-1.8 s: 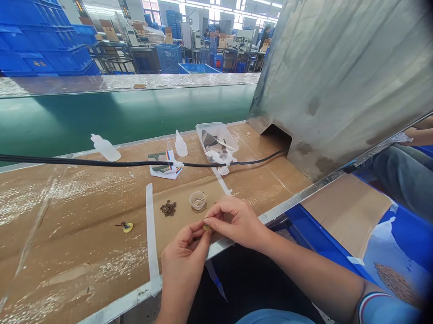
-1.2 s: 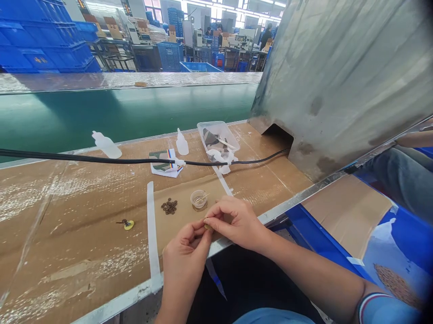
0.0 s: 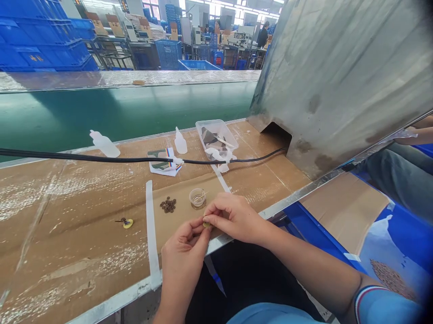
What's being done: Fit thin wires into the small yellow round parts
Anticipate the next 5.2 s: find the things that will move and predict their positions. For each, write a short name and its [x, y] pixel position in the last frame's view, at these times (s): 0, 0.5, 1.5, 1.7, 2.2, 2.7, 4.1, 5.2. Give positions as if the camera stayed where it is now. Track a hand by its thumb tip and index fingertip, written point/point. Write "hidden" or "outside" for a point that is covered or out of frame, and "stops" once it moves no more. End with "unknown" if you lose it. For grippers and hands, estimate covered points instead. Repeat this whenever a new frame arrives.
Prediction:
small dark blue part with thin wire: hidden hidden [204, 233] [206, 233] [206, 228] [205, 232] [206, 233] [202, 216]
left hand: [212, 227]/[206, 220] [209, 226]/[206, 219] [202, 243]/[200, 233] [204, 241]/[203, 232] [203, 234]/[199, 226] [204, 237]/[201, 232] [202, 235]/[197, 230] [204, 228]/[196, 218]
right hand: [208, 219]/[208, 220] [208, 221]/[206, 221] [215, 246]/[207, 240] [214, 247]/[209, 240] [215, 240]/[209, 235] [213, 246]/[211, 239] [212, 232]/[207, 226] [208, 222]/[205, 221]

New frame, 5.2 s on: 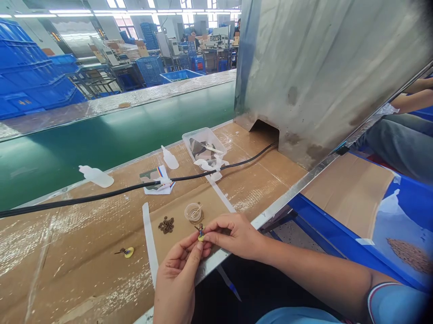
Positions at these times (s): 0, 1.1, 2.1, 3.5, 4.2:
small dark blue part with thin wire: [201, 231] [204, 234] [204, 249] [199, 245] [198, 238]
left hand: [203, 244]/[197, 234] [206, 242]/[199, 234] [204, 249]/[198, 245] [198, 245]/[194, 240] [199, 240]/[197, 237]
right hand: [207, 238]/[204, 237] [210, 239]/[204, 234] [216, 255]/[207, 253] [208, 241]/[206, 235] [205, 240]/[205, 235]

